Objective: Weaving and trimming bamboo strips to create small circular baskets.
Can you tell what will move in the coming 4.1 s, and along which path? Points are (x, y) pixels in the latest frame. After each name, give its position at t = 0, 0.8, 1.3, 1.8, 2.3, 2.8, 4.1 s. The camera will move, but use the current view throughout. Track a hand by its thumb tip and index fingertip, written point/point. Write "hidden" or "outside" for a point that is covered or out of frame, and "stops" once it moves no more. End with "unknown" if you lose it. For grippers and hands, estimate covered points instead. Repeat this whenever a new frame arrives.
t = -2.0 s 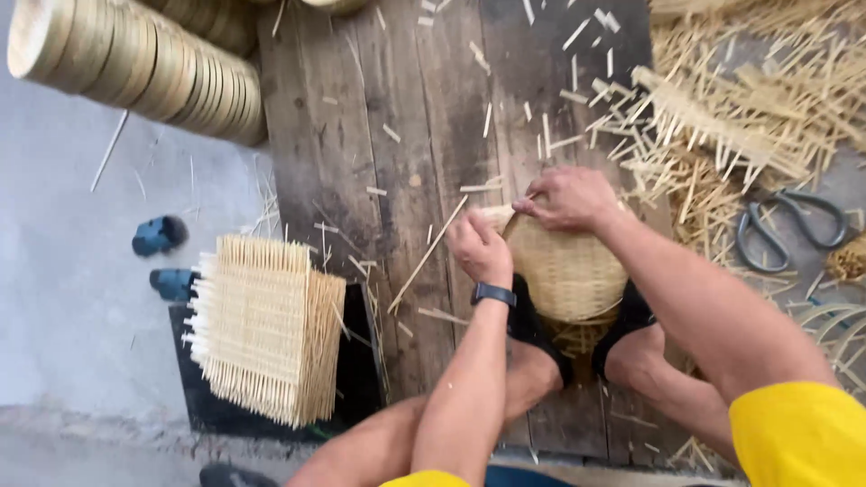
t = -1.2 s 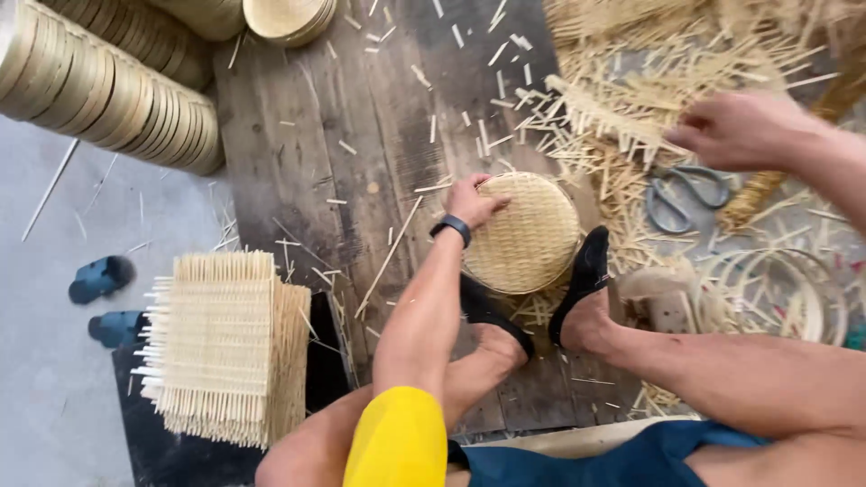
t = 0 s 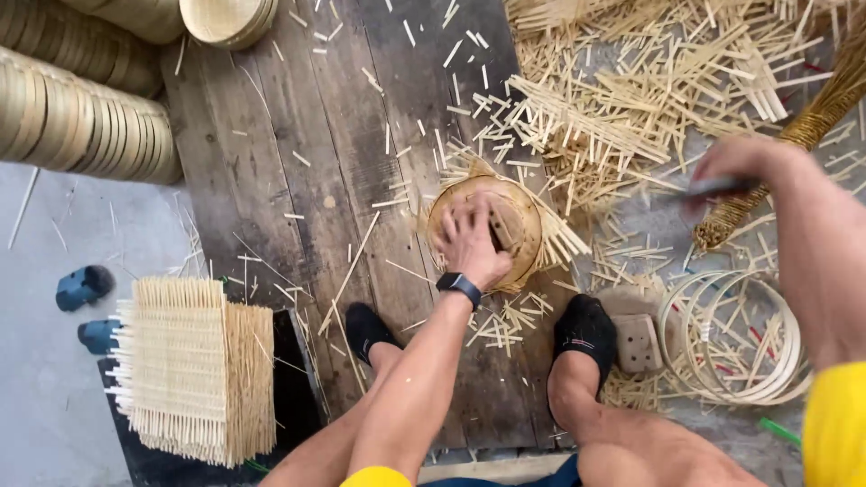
round woven bamboo basket: (487, 235) (501, 244) (506, 244) (507, 243) (511, 246) (504, 246) (504, 247)
round wooden mold with block handle: (492, 230) (504, 239) stops
large metal scissors: (710, 189) (645, 224) (587, 217) (600, 219) (603, 214) (607, 206) (607, 214)
left hand: (511, 257)/(492, 193) (519, 249)/(457, 199) (530, 238)/(462, 205) (529, 247)/(464, 206) (524, 271)/(494, 200) (539, 248)/(466, 208) (540, 260)/(491, 206)
right hand: (692, 213)/(701, 206) (623, 254)/(645, 259) (613, 243)/(632, 228) (603, 238)/(634, 228) (617, 226)/(640, 219) (618, 221)/(646, 200) (619, 227)/(639, 207)

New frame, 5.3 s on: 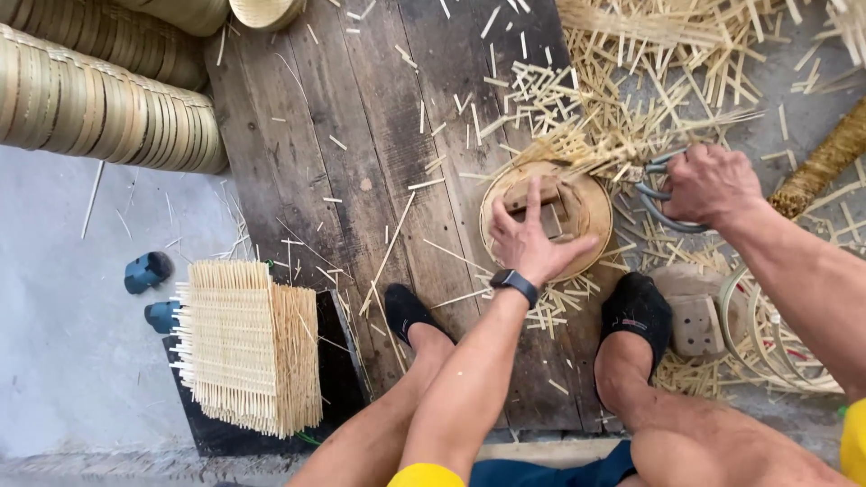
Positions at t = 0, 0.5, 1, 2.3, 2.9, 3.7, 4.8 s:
round woven bamboo basket: (545, 222) (546, 225) (542, 229) (573, 256) (579, 258) (560, 233) (567, 194)
round wooden mold with block handle: (547, 215) (550, 220) (546, 228) (570, 253) (577, 249) (555, 225) (581, 205)
large metal scissors: (647, 176) (651, 190) (627, 184) hidden hidden (780, 116) (780, 116)
left hand: (575, 256)/(544, 179) (564, 264)/(571, 190) (538, 272)/(576, 219) (567, 195)/(556, 194) (516, 236)/(499, 245) (533, 266)/(536, 262) (528, 179)/(535, 191)
right hand: (668, 191)/(690, 183) (653, 198)/(690, 178) (655, 194)/(681, 180) (608, 219)/(620, 220) (624, 240)/(641, 246) (607, 239)/(608, 254) (559, 230)/(609, 194)

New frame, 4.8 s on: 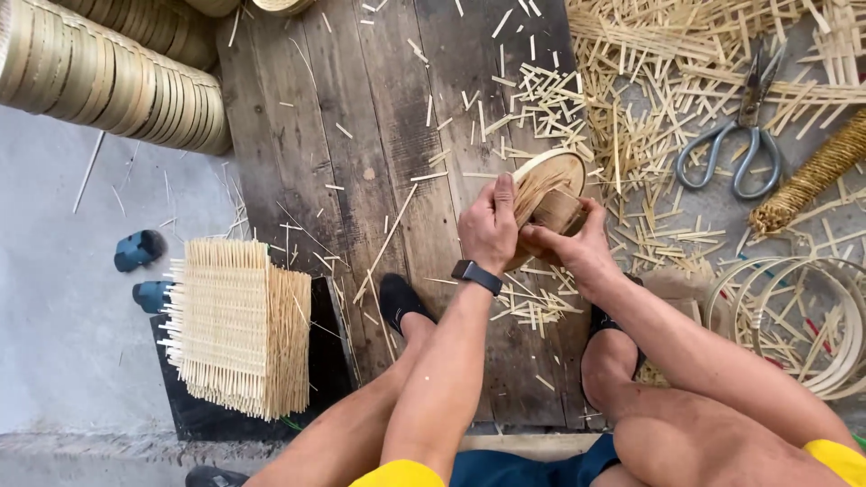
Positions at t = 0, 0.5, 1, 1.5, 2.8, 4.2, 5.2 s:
round woven bamboo basket: (541, 196) (511, 211) (434, 2) hidden hidden hidden hidden
round wooden mold with block handle: (555, 208) (567, 212) (618, 213) (538, 217) (535, 211) (535, 211) hidden
bunch of woven bamboo mats: (221, 318) (221, 318) (221, 318) (221, 318) (302, 198) (309, 203) (313, 222)
single woven bamboo mat: hidden hidden hidden hidden hidden (319, 190) (539, 212)
left hand: (504, 178)/(511, 191) (466, 197)/(468, 201) (463, 186)/(468, 187) (449, 220)/(428, 196) (360, 247)/(345, 205) (301, 252)/(285, 254) (475, 245)/(469, 235)
right hand: (531, 230)/(581, 199) (574, 235)/(581, 200) (631, 236)/(630, 200) (592, 229)/(588, 226) (608, 250)/(601, 261) (610, 253)/(601, 261) (602, 216)/(605, 206)

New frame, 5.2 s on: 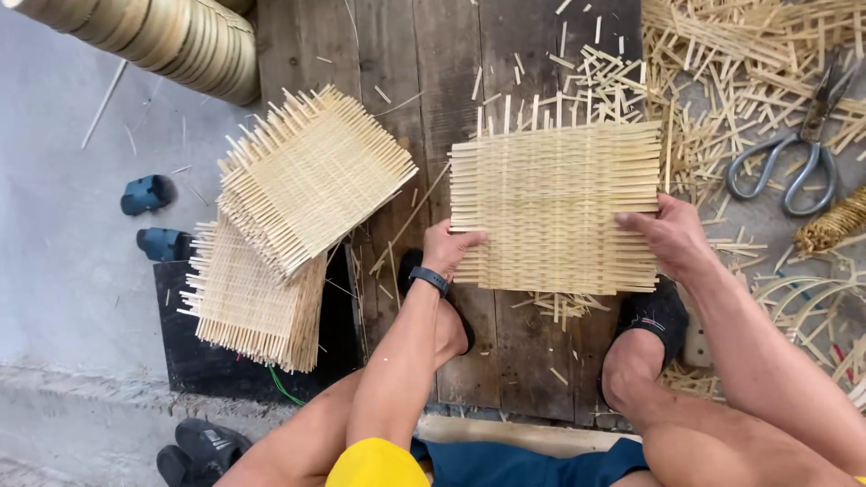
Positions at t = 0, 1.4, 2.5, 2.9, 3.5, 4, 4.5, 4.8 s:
thin bamboo hoop: hidden (740, 147) (577, 159) (557, 207) (564, 218) (568, 221) (567, 224) (566, 215)
left hand: (484, 235)/(478, 224) (539, 149)/(567, 140) (461, 189)/(479, 220) (482, 203)/(478, 199) (495, 216)/(489, 218) (501, 224)/(493, 223) (501, 211)/(493, 209) (543, 157)/(543, 150)
right hand: (621, 214)/(623, 204) (732, 286)/(718, 260) (717, 109)/(679, 141) (627, 194)/(634, 182) (631, 200)/(641, 193) (637, 201)/(646, 190) (618, 201)/(630, 178) (518, 277)/(517, 226)

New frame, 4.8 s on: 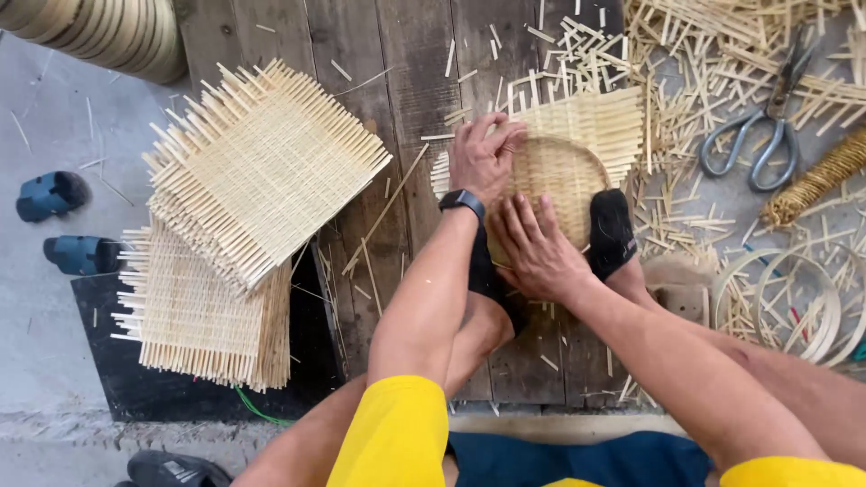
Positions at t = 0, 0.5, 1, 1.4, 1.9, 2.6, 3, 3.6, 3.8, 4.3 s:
round wooden mold with block handle: hidden hidden hidden hidden hidden hidden hidden (539, 159) (540, 162) (564, 154)
large metal scissors: (769, 116) (769, 116) (769, 116) (769, 116) (769, 116) (769, 116) (769, 116) (767, 84) (750, 112) (746, 181)
single woven bamboo mat: (544, 183) (537, 183) (536, 190) (536, 196) (531, 193) (534, 194) (544, 186) (561, 155) (559, 164) (583, 157)
thin bamboo hoop: (547, 200) (536, 191) (532, 194) (533, 199) (528, 196) (535, 195) (540, 181) hidden hidden hidden
left hand: (523, 136)/(521, 127) (512, 122)/(513, 122) (514, 118)/(497, 140) (516, 118)/(497, 142) (511, 120)/(493, 143) (460, 163)/(461, 177) (533, 144)/(509, 119) (531, 203)/(507, 188) (589, 148)/(504, 140) (587, 167)/(534, 117)
right hand: (496, 267)/(496, 212) (534, 142)/(530, 126) (552, 115)/(562, 119) (558, 107)/(567, 150) (558, 112)/(564, 152) (458, 151)/(484, 145) (790, 136)/(813, 132) (708, 139)/(772, 125) (705, 158)/(736, 154) (703, 197)/(710, 204)

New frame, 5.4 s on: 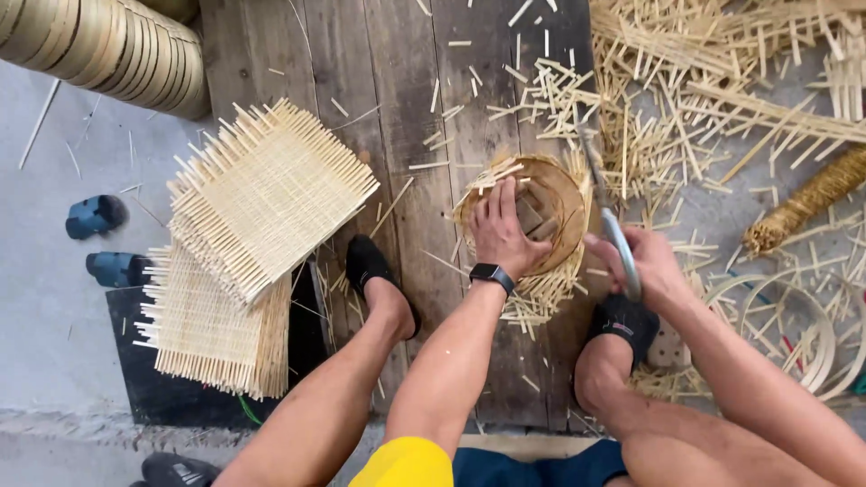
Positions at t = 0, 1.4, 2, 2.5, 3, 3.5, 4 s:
round wooden mold with block handle: (532, 212) (550, 228) (539, 216) (533, 215) (534, 218) (542, 224) (546, 231)
large metal scissors: (608, 223) (626, 201) (634, 201) (641, 192) (641, 211) (626, 195) (620, 194)
single woven bamboo mat: (530, 221) (547, 237) (536, 221) (532, 219) (534, 222) (539, 223) (544, 229)
left hand: (545, 243)/(506, 175) (553, 265)/(556, 185) (538, 252)/(558, 191) (557, 239)/(512, 181) (566, 227)/(483, 190) (559, 249)/(503, 183) (541, 269)/(536, 184)
right hand: (588, 247)/(607, 262) (646, 212)/(674, 203) (661, 208)/(677, 211) (645, 213)/(683, 205) (645, 231)/(692, 205) (638, 216)/(669, 205) (629, 217)/(649, 197)

